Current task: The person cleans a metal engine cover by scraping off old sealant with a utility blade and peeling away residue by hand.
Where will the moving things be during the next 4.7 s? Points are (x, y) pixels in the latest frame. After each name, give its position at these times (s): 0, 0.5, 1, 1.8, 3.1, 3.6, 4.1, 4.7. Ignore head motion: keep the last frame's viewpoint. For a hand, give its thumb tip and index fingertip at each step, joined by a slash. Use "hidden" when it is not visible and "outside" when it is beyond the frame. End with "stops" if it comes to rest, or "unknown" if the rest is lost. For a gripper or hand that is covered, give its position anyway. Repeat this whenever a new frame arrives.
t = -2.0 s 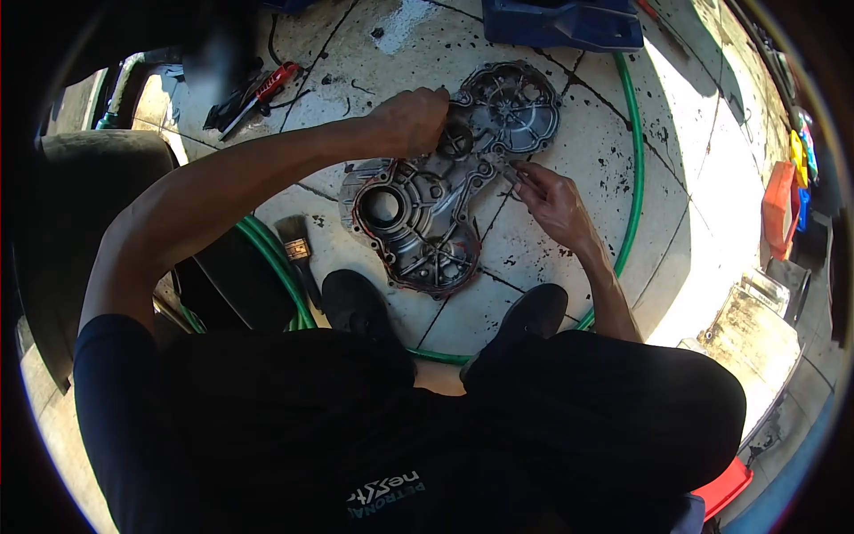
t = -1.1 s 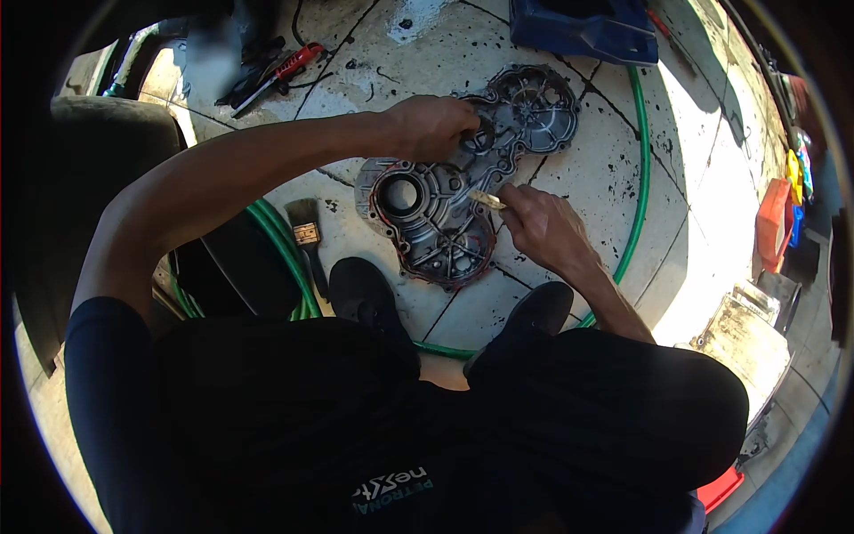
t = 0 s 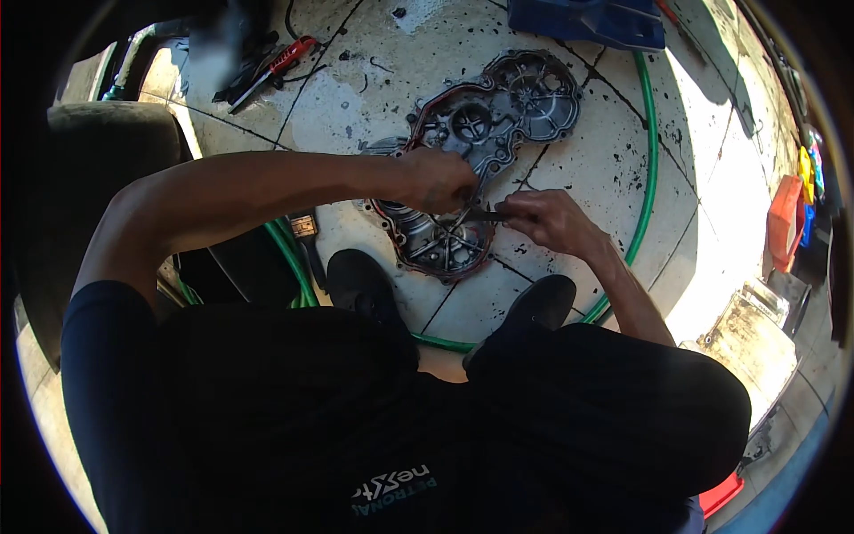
grey metal engine cover: (463, 160) (463, 160) (463, 160) (462, 160) (457, 110) stops
red-handled utility knife: (512, 215) (520, 218) (528, 212) (515, 192) (516, 141) (494, 141) (526, 149) (529, 148)
left hand: (454, 208)/(458, 196) (468, 203)/(458, 191) (471, 203)/(453, 194) (480, 99)/(462, 85) (462, 157)/(458, 146) (495, 233)/(493, 227) (488, 236)/(491, 227) (471, 171)/(465, 170)
right hand: (514, 217)/(510, 207) (515, 227)/(509, 212) (520, 223)/(516, 208) (508, 202)/(508, 191) (513, 143)/(521, 140) (487, 145)/(497, 140) (518, 160)/(512, 150) (513, 150)/(528, 151)

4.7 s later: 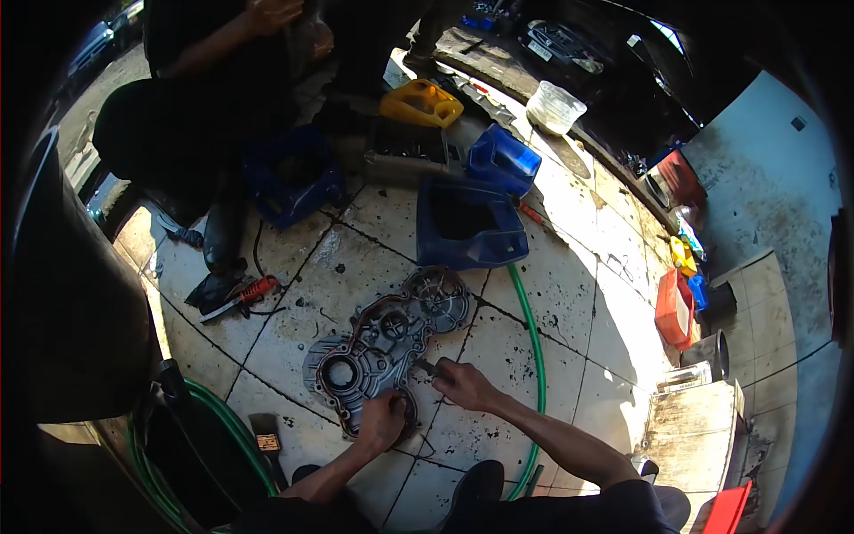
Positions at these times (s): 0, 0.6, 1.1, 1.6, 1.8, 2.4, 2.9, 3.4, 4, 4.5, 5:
red-handled utility knife: (443, 375) (432, 383) (427, 378) (411, 386) (412, 379) (431, 384) (441, 366) (435, 357) (432, 396) (433, 415) (431, 440)
left hand: (404, 399)/(398, 398) (405, 390)/(405, 398) (368, 359)/(371, 369) (262, 342)/(243, 320) (295, 349)/(279, 330) (335, 353)/(326, 334) (400, 382)/(390, 381) (402, 386)/(391, 386) (417, 447)/(424, 442) (375, 387)/(375, 374) (340, 365)/(334, 345)
right hand: (432, 380)/(442, 378) (413, 385)/(424, 381) (409, 382)/(421, 373) (396, 397)/(409, 375) (396, 389)/(408, 377) (415, 388)/(428, 385) (421, 368)/(440, 366) (423, 363)/(438, 356) (422, 398)/(432, 393) (423, 417)/(435, 417) (416, 438)/(425, 438)

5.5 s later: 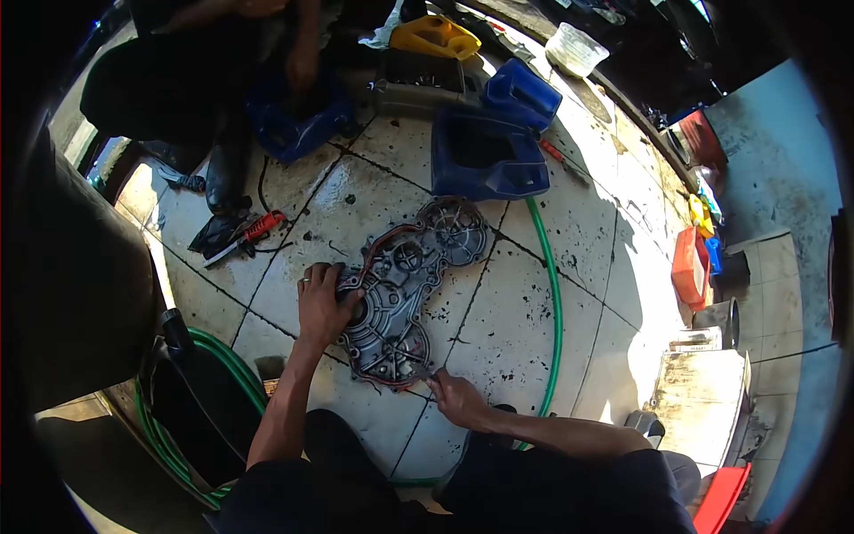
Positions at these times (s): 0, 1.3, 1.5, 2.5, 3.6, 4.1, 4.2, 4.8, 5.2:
grey metal engine cover: (398, 287) (364, 301) (362, 305) (357, 286) stops
red-handled utility knife: (444, 388) (436, 379) (438, 362) (430, 382) (447, 344) (443, 350) (442, 336) (436, 338) (444, 335)
left hand: (359, 294)/(341, 266) (324, 305)/(296, 289) (326, 305)/(298, 290) (401, 341)/(397, 333) (387, 348)/(382, 328) (387, 353)/(384, 329) stops
right hand: (432, 379)/(441, 379) (420, 373)/(431, 373) (424, 360)/(434, 360) (417, 384)/(438, 380) (432, 350)/(438, 351) (429, 356)/(434, 356) (438, 343)/(442, 344) (417, 348)/(435, 344) (423, 343)/(440, 340)

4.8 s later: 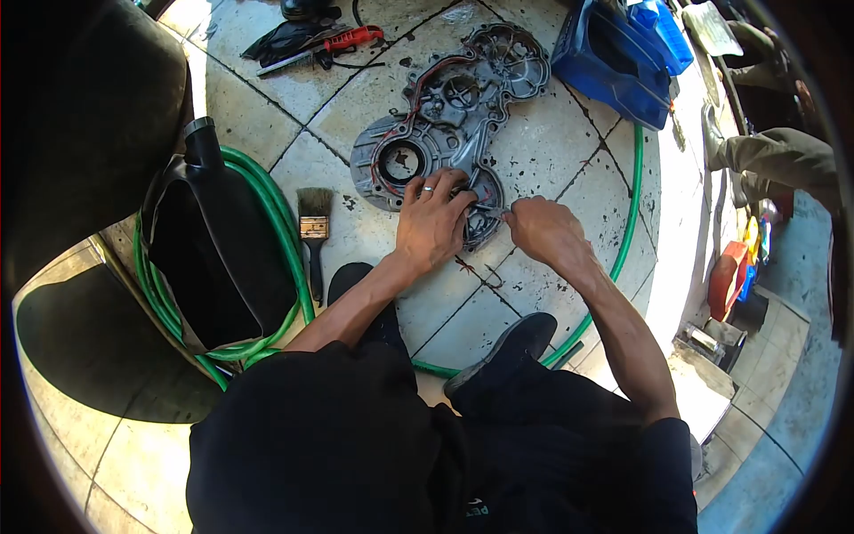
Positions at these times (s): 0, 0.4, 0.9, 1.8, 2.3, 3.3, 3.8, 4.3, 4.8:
grey metal engine cover: (448, 132) (449, 131) (451, 131) (455, 134) (470, 139) (480, 135) (483, 133) (481, 142) (482, 142)
red-handled utility knife: (526, 220) (535, 221) (496, 269) (499, 272) (571, 223) (576, 225) (553, 252) (534, 268) (550, 251)
left hand: (463, 212)/(475, 196) (463, 211)/(474, 197) (462, 210)/(473, 197) (406, 132)/(383, 112) (450, 177)/(420, 153) (448, 178)/(425, 154) (450, 177)/(427, 151) (451, 178)/(425, 154) (457, 181)/(425, 157)
right hand: (503, 224)/(520, 227) (511, 220)/(526, 224) (485, 258)/(493, 260) (487, 244)/(493, 261) (558, 214)/(569, 223) (559, 218)/(571, 227) (543, 236)/(547, 234) (525, 254)/(531, 260) (545, 230)/(545, 236)

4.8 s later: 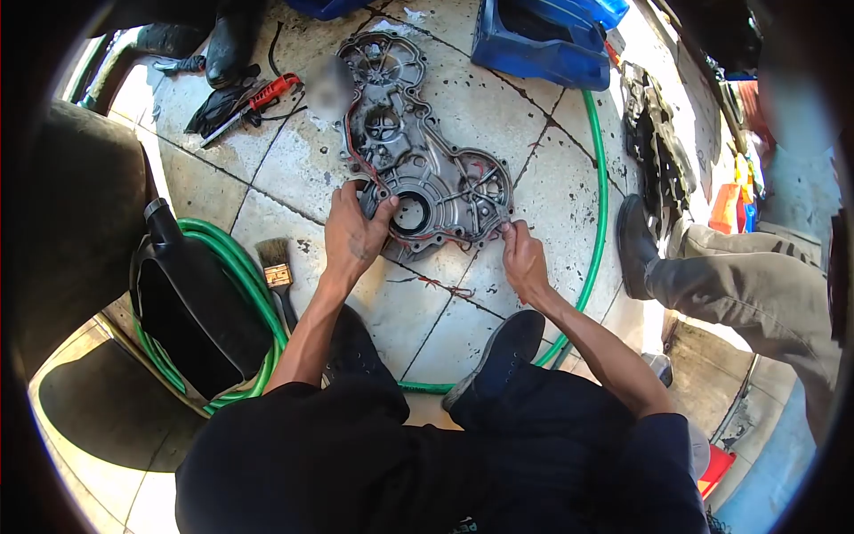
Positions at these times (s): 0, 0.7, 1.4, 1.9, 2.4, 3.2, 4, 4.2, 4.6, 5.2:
grey metal engine cover: (410, 156) (420, 154) (420, 153) (427, 147) stops
red-handled utility knife: (515, 246) (540, 205) (529, 241) (521, 241) (517, 240) (495, 253) (529, 221) (558, 207) (553, 195) (537, 192)
left hand: (393, 202)/(360, 186) (417, 197)/(384, 189) (421, 200)/(391, 191) (429, 198)/(397, 192) (424, 222)/(389, 212) (411, 217)/(393, 208) (408, 217)/(394, 206) stops
right hand: (504, 225)/(508, 232) (528, 191)/(531, 194) (517, 232)/(521, 232) (517, 219)/(516, 230) (508, 217)/(507, 230) (477, 244)/(486, 242) (512, 211)/(518, 218) (543, 201)/(552, 206) (538, 194)/(552, 196) (513, 200)/(528, 196)

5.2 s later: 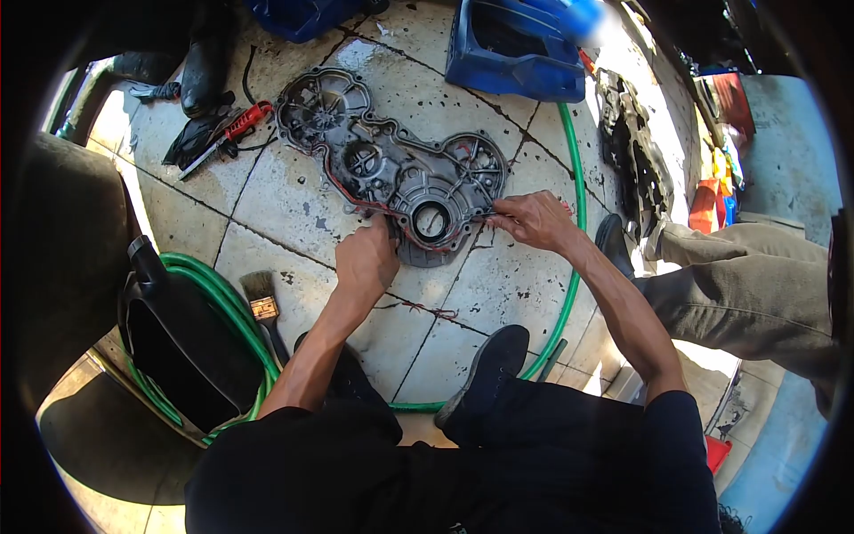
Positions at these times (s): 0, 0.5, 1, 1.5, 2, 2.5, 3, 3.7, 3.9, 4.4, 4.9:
red-handled utility knife: (515, 212) (508, 208) (509, 214) (528, 220) (486, 255) (478, 252) (471, 265) (471, 268) (475, 259) (470, 272) (505, 258)
left hand: (391, 243)/(378, 230) (390, 243)/(377, 232) (392, 242)/(379, 229) (394, 242)/(381, 228) (391, 245)/(378, 233) (392, 242)/(379, 230) (392, 242)/(378, 232) (393, 243)/(378, 231) (393, 242)/(378, 230) (393, 243)/(379, 233) (410, 239)/(394, 227)
right hand: (491, 221)/(507, 216) (474, 227)/(504, 215) (475, 233)/(508, 219) (517, 218)/(525, 222) (477, 238)/(481, 251) (468, 237)/(482, 251) (460, 253)/(475, 262) (462, 250)/(468, 261) (468, 240)/(475, 254) (457, 254)/(466, 266) (494, 243)/(503, 252)

